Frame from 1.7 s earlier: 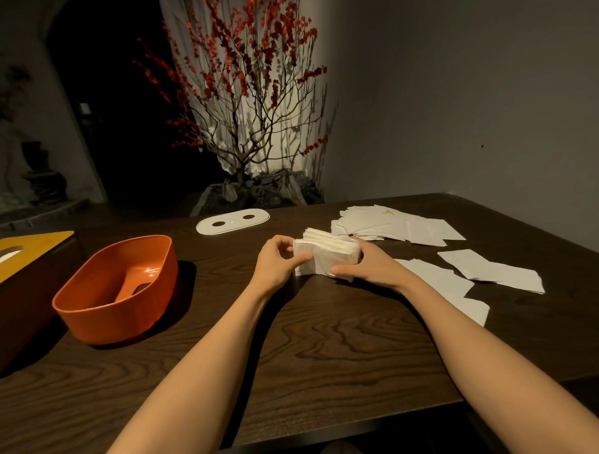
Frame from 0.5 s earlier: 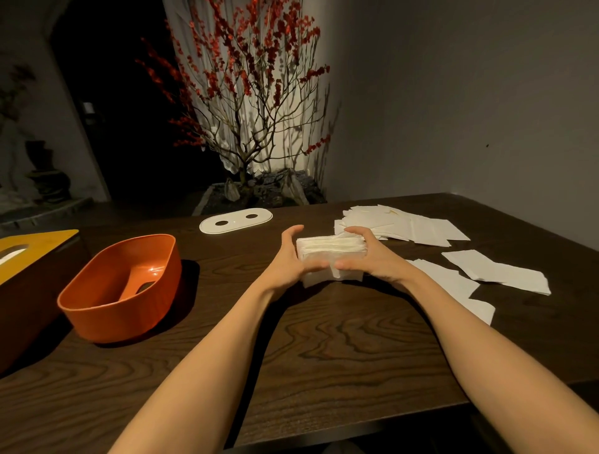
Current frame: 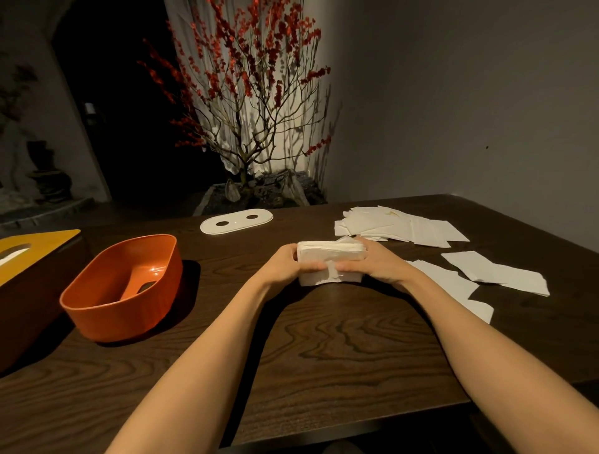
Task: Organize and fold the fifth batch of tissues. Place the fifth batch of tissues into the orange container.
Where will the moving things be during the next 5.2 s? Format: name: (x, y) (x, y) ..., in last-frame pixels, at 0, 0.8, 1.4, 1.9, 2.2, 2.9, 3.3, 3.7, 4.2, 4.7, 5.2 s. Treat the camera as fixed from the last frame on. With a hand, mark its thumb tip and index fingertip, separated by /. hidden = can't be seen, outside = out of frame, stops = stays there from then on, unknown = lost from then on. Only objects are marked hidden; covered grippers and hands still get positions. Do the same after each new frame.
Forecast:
neat stack of folded white tissues: (330, 259) (245, 238) (148, 253) (165, 261) (161, 270) (175, 281) (161, 284) (146, 284) stops
flat folded white tissue: (445, 280) (445, 280) (445, 280) (445, 280) (445, 280) (445, 280) (445, 280) (445, 280) (445, 280) (445, 280) (430, 276)
long flat folded white tissue: (496, 272) (496, 272) (496, 272) (496, 272) (496, 272) (496, 272) (496, 272) (496, 272) (496, 272) (496, 272) (477, 269)
left hand: (329, 267)/(323, 256) (235, 228)/(225, 239) (119, 248)/(125, 247) (136, 255)/(145, 262) (133, 264)/(143, 267) (142, 287)/(154, 272) (129, 290)/(141, 287) (174, 241)/(176, 237) (278, 244)/(281, 240) (374, 268)/(377, 269) (468, 305)/(443, 277)
right hand: (333, 265)/(331, 246) (256, 215)/(266, 222) (152, 230)/(176, 245) (160, 236)/(188, 240) (151, 251)/(177, 252) (164, 276)/(163, 261) (173, 279)/(172, 275) (188, 247)/(195, 247) (293, 241)/(295, 249) (391, 259)/(392, 267) (473, 262)/(473, 269)

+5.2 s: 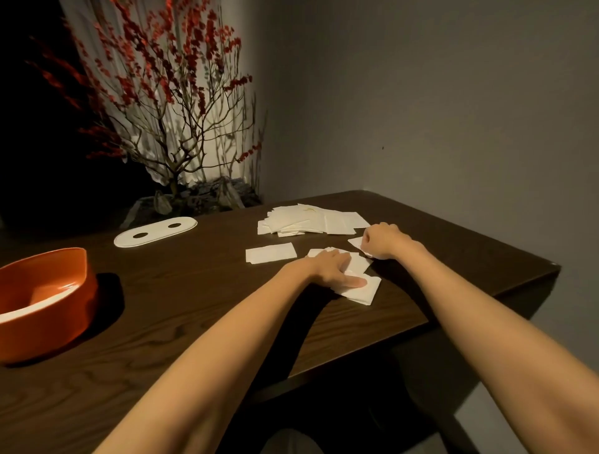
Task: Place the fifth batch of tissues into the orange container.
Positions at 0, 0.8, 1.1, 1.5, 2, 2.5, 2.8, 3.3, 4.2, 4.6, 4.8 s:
loose bunch of white tissues: (297, 219) (297, 219) (297, 219) (303, 221) (294, 230) (277, 210) (278, 229) (273, 244) (271, 240) (267, 242) (262, 241)
flat folded white tissue: (344, 261) (317, 259) (296, 256) stops
long flat folded white tissue: (367, 247) (345, 244) (344, 236) stops
left hand: (363, 278)/(348, 259) (316, 247)/(316, 248) (304, 234)/(302, 219) (298, 233)/(294, 218) (285, 242)/(290, 229) (257, 212)/(260, 214) (266, 213)/(278, 220) (256, 219)/(270, 211) (252, 217)/(266, 211) (241, 220)/(256, 210) (230, 221)/(244, 211)
right hand: (368, 243)/(369, 249) (349, 241)/(336, 238) (336, 233)/(331, 225) (309, 234)/(312, 213) (300, 232)/(290, 215) (289, 201)/(284, 209) (283, 221)/(280, 217) (268, 235)/(271, 234) (273, 247)/(272, 238) (272, 245)/(275, 235) (281, 243)/(283, 235)

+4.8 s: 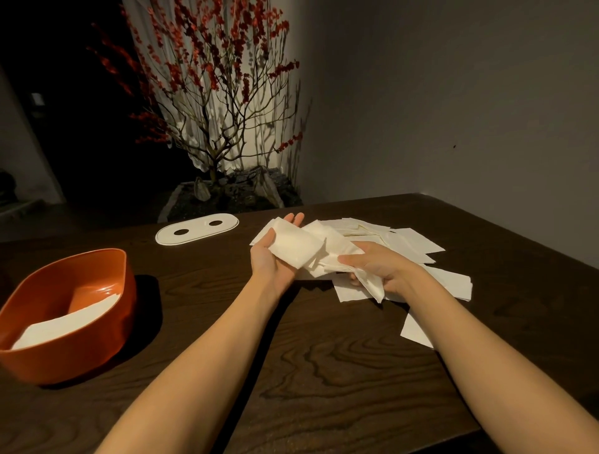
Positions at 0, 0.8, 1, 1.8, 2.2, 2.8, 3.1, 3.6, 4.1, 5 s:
loose bunch of white tissues: (309, 249) (325, 256) (323, 259) (319, 257) (312, 258) (326, 257) (318, 251) (320, 267) (320, 264) (314, 249)
left hand: (278, 229)/(294, 217) (311, 225)/(335, 233) (299, 230)/(323, 230) (284, 242)/(307, 240) (274, 240)/(301, 239) (279, 233)/(321, 241) (296, 231)/(328, 236) (310, 238)/(325, 240) (319, 239)/(331, 233) (310, 225)/(317, 228)
right hand: (336, 259)/(337, 249) (328, 258)/(324, 251) (332, 254)/(331, 250) (341, 253)/(339, 249) (368, 232)/(369, 227) (338, 237)/(337, 232) (327, 244)/(323, 241) (327, 261)/(325, 271) (328, 253)/(326, 253) (333, 237)/(335, 217)

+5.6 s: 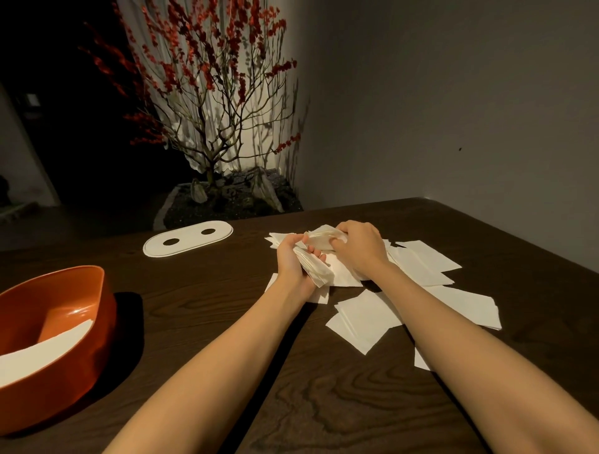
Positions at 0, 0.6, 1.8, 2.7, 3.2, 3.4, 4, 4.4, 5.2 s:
loose bunch of white tissues: (314, 264) (313, 260) (314, 263) (324, 260) (325, 264) (322, 266) (319, 267) (304, 257) (304, 253)
left hand: (309, 238)/(314, 239) (290, 252)/(295, 258) (282, 249)/(295, 248) (306, 250)/(303, 243) (317, 237)/(310, 233) (307, 235)/(308, 244) (306, 231)/(298, 227) (300, 212)/(284, 227) (294, 219)/(299, 229)
right hand: (332, 234)/(333, 231) (329, 241)/(326, 233) (338, 231)/(331, 230) (331, 242)/(343, 239) (332, 237)/(335, 231) (329, 237)/(330, 229) (326, 234)/(328, 225) (298, 248)/(291, 232) (294, 244)/(297, 231)

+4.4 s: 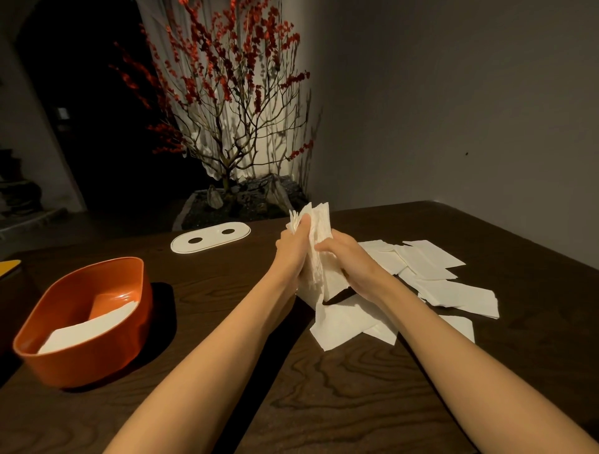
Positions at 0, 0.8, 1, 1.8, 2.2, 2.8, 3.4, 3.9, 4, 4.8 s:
loose bunch of white tissues: (316, 251) (316, 247) (315, 249) (318, 257) (319, 260) (331, 244) (326, 250) (323, 258) (323, 259) (314, 271)
left hand: (312, 211)/(298, 226) (307, 217)/(311, 226) (296, 220)/(310, 230) (302, 241)/(310, 241) (296, 226)/(308, 238) (342, 227)/(311, 230) (322, 231)/(327, 244) (339, 228)/(331, 244) (336, 231)/(331, 245) (319, 224)/(351, 252)
right hand: (310, 242)/(305, 229) (308, 238)/(310, 227) (317, 241)/(319, 231) (334, 237)/(335, 235) (337, 239)/(337, 236) (335, 233)/(331, 228) (330, 244)/(326, 229) (325, 228)/(307, 229) (326, 227)/(313, 232) (329, 238)/(330, 232)

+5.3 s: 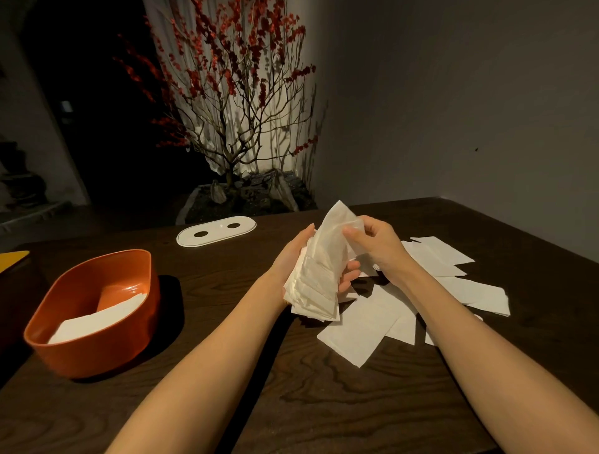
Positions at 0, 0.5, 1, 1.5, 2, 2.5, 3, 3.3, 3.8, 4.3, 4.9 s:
loose bunch of white tissues: (323, 265) (324, 270) (321, 275) (324, 277) (292, 261) (253, 268) (273, 274) (276, 275) (282, 273) (285, 279) (287, 290)
left hand: (321, 226)/(350, 251) (307, 225)/(340, 244) (314, 226)/(336, 246) (331, 236)/(344, 244) (288, 233)/(305, 236) (260, 258)/(251, 249) (273, 285)/(245, 253) (276, 285)/(241, 244) (282, 282)/(254, 246) (285, 279)/(254, 241) (287, 288)/(259, 253)
right hand: (341, 224)/(341, 222) (330, 238)/(329, 238) (333, 248)/(338, 231) (330, 239)/(328, 233) (307, 256)/(309, 257) (270, 283)/(269, 269) (280, 245)/(287, 248) (295, 240)/(291, 249) (293, 234)/(294, 241) (296, 239)/(291, 235) (299, 236)/(281, 248)

